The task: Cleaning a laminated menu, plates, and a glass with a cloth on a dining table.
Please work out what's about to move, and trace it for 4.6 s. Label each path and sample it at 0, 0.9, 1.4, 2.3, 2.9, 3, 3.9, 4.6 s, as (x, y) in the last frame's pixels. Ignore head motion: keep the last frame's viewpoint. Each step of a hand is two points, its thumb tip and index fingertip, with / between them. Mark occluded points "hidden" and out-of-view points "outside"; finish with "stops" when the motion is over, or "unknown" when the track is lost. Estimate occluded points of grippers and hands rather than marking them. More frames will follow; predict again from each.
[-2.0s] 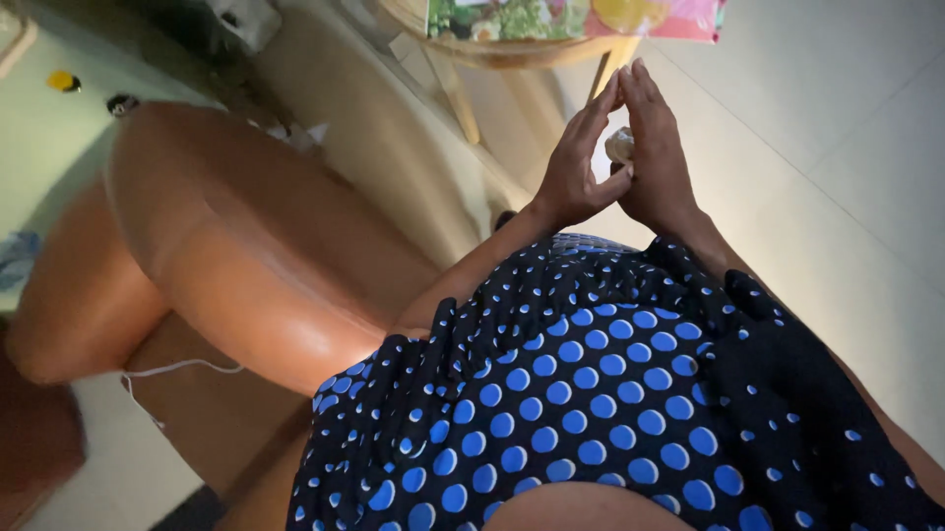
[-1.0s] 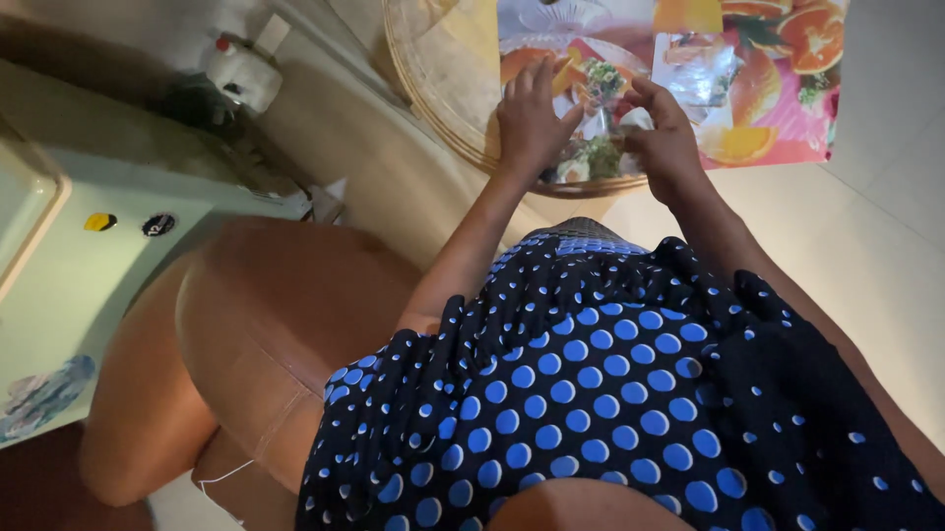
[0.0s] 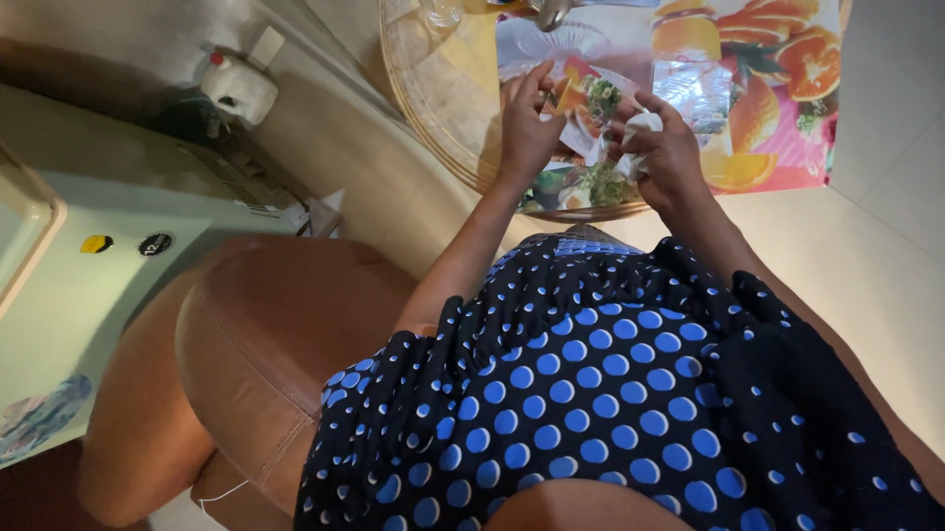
small fruit-print laminated coaster: (588, 106) (713, 173) (884, 293) outside outside outside outside outside
crumpled white wiping cloth: (639, 136) (738, 199) outside outside outside outside outside outside
left hand: (567, 113)/(552, 59) (692, 181)/(707, 148) (849, 246)/(893, 226) outside outside outside outside outside
right hand: (627, 141)/(639, 94) (716, 201)/(731, 151) outside outside outside outside outside outside

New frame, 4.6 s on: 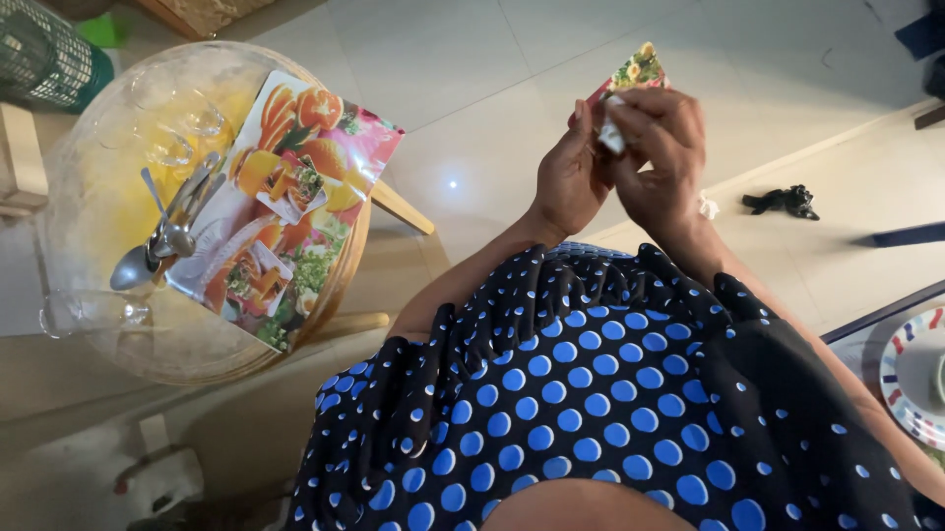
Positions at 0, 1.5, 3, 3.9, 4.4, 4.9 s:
small fruit-print laminated coaster: (626, 89) (676, 86) (602, 106) (646, 121) (791, 110) (944, 128)
crumpled white wiping cloth: (613, 130) (732, 143) (601, 176) (671, 179) (820, 168) (894, 189)
left hand: (574, 103)/(629, 98) (612, 77)/(615, 63) (550, 79)/(603, 49) (627, 98)/(645, 100) (772, 105)/(765, 81) (926, 107)/outside
right hand: (623, 142)/(614, 107) (694, 118)/(713, 113) (583, 169)/(581, 160) (709, 142)/(690, 136) (800, 151)/(827, 130) (889, 199)/(908, 167)

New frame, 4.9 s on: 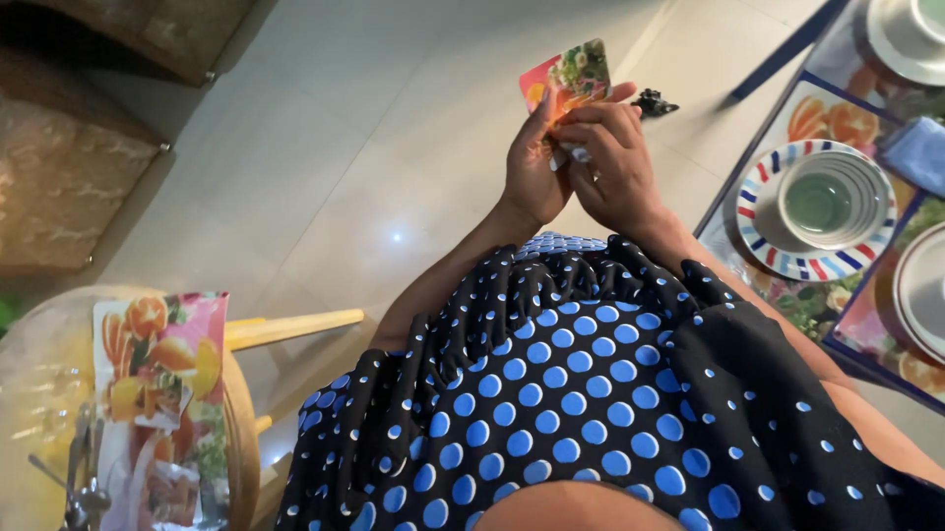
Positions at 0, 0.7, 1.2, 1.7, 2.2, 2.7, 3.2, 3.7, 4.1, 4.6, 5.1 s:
small fruit-print laminated coaster: (569, 91) (669, 85) (670, 73) (680, 97) (702, 131) (764, 142) (825, 142) (866, 157) (880, 146) (882, 71) (893, 70)
crumpled white wiping cloth: (573, 153) (659, 138) (658, 154) (662, 203) (671, 212) (714, 223) (768, 233) (801, 250) (802, 237) (791, 153) (779, 138)
left hand: (538, 88)/(613, 80) (632, 70)/(705, 90) (636, 41)/(710, 78) (666, 78)/(712, 116) (685, 123)/(720, 144) (737, 130)/(764, 147) (790, 130)/(809, 144) (839, 139)/(851, 144) (861, 121)/(867, 131) (849, 50)/(856, 59) (858, 34)/(864, 45)
right hand: (579, 160)/(565, 134) (656, 147)/(651, 121) (643, 158)/(647, 144) (696, 171)/(692, 181) (696, 168)/(722, 168) (756, 183)/(759, 193) (817, 189)/(820, 198) (844, 203)/(846, 214) (843, 193)/(849, 204) (841, 115)/(842, 128) (840, 107)/(842, 118)

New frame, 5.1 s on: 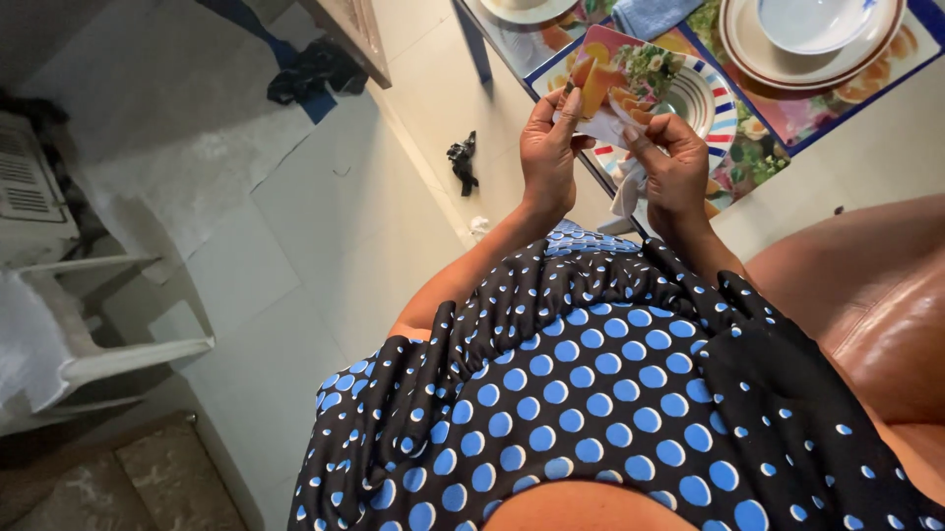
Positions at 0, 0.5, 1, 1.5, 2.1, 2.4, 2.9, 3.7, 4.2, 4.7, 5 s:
small fruit-print laminated coaster: (620, 84) (634, 47) (635, 5) outside outside outside outside outside outside outside outside
crumpled white wiping cloth: (629, 186) (650, 152) (639, 116) (571, 62) (557, 52) (565, 46) (576, 44) outside outside (572, 21) (559, 34)
left hand: (571, 97)/(581, 91) (589, 74)/(597, 61) (591, 36)/(599, 24) outside outside outside outside outside outside outside outside
right hand: (629, 132)/(640, 134) (647, 97)/(656, 98) (647, 57)/(653, 59) (587, 7)/(591, 9) outside outside outside outside outside outside outside

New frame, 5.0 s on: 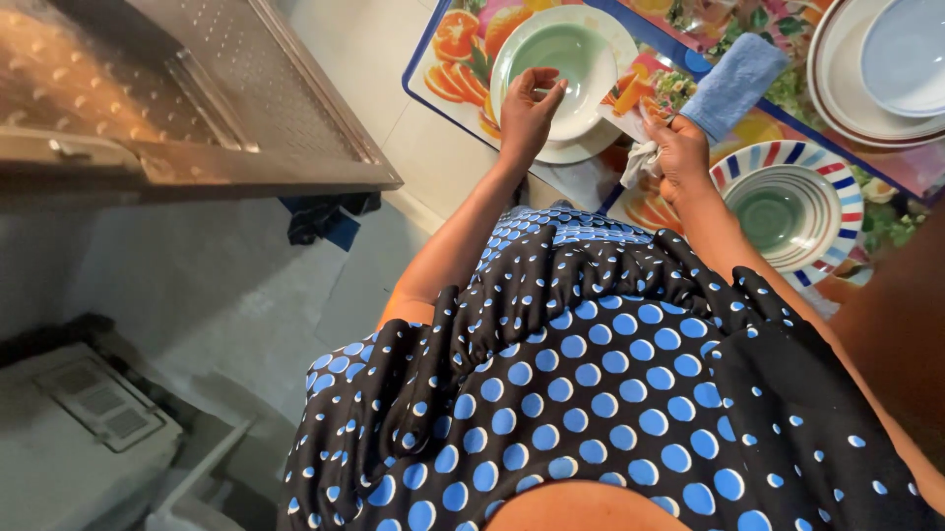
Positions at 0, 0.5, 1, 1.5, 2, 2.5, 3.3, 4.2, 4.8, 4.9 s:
small fruit-print laminated coaster: (647, 96) (628, 116) (631, 99) (599, 61) (632, 72) (662, 76) (655, 75) stops
crumpled white wiping cloth: (641, 161) (610, 172) (613, 156) (592, 120) (609, 128) (646, 146) (640, 146) (637, 148) (629, 154) (629, 155)
green and white bowl: (561, 77) (551, 102) (555, 92) (526, 63) (513, 43) stops
white plate with pale yellow pattern: (565, 86) (560, 99) (562, 87) (531, 55) (522, 48) stops
left hand: (564, 84)/(555, 74) (542, 77)/(505, 37) (543, 64)/(502, 33) (508, 32)/(468, 11) (520, 7)/outside (628, 111)/(641, 81) (618, 133)/(630, 93) (613, 122)/(638, 86) (623, 133)/(638, 94) (622, 134)/(635, 98)
right hand: (647, 119)/(645, 116) (621, 139)/(625, 146) (622, 123)/(622, 124) (597, 86)/(599, 90) (624, 97)/(626, 88) (659, 103)/(661, 113) (655, 110)/(666, 112) (652, 114)/(665, 115) (653, 128)/(666, 124) (651, 128)/(661, 125)

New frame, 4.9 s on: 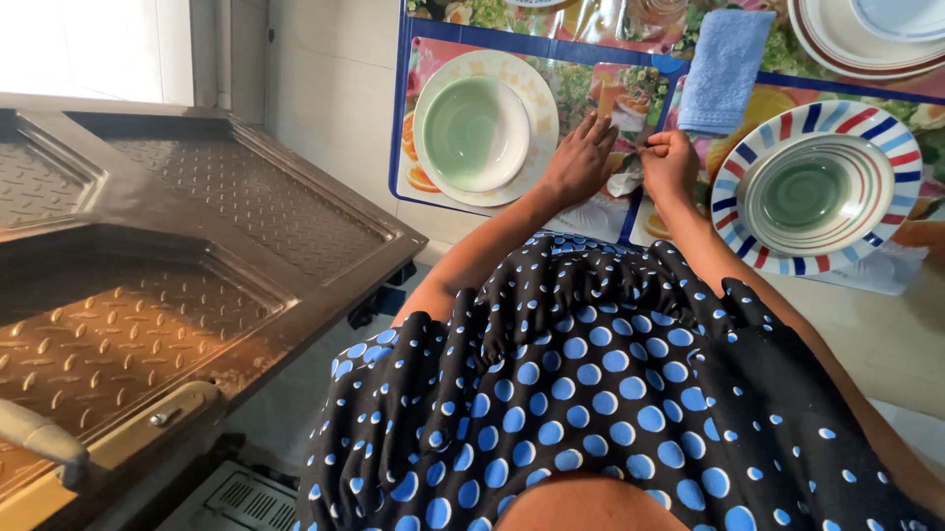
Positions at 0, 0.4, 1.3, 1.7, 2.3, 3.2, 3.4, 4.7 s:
small fruit-print laminated coaster: (625, 97) (625, 97) (625, 97) (625, 97) (625, 97) (621, 97) (621, 99) (424, 67)
crumpled white wiping cloth: (626, 178) (623, 179) (595, 171) (584, 169) (589, 165) (611, 162) (613, 158) (576, 170)
left hand: (611, 168)/(613, 128) (607, 167)/(607, 132) (573, 148)/(568, 140) (547, 144)/(540, 137) (520, 133)/(514, 129) (600, 110)/(587, 80) (603, 105)/(587, 80) (404, 74)/(407, 72)
right hand: (640, 147)/(650, 139) (637, 152)/(639, 140) (597, 135)/(600, 133) (586, 136)/(587, 132) (587, 130)/(595, 123) (622, 124)/(638, 112) (623, 119)/(626, 116) (562, 141)/(569, 144)

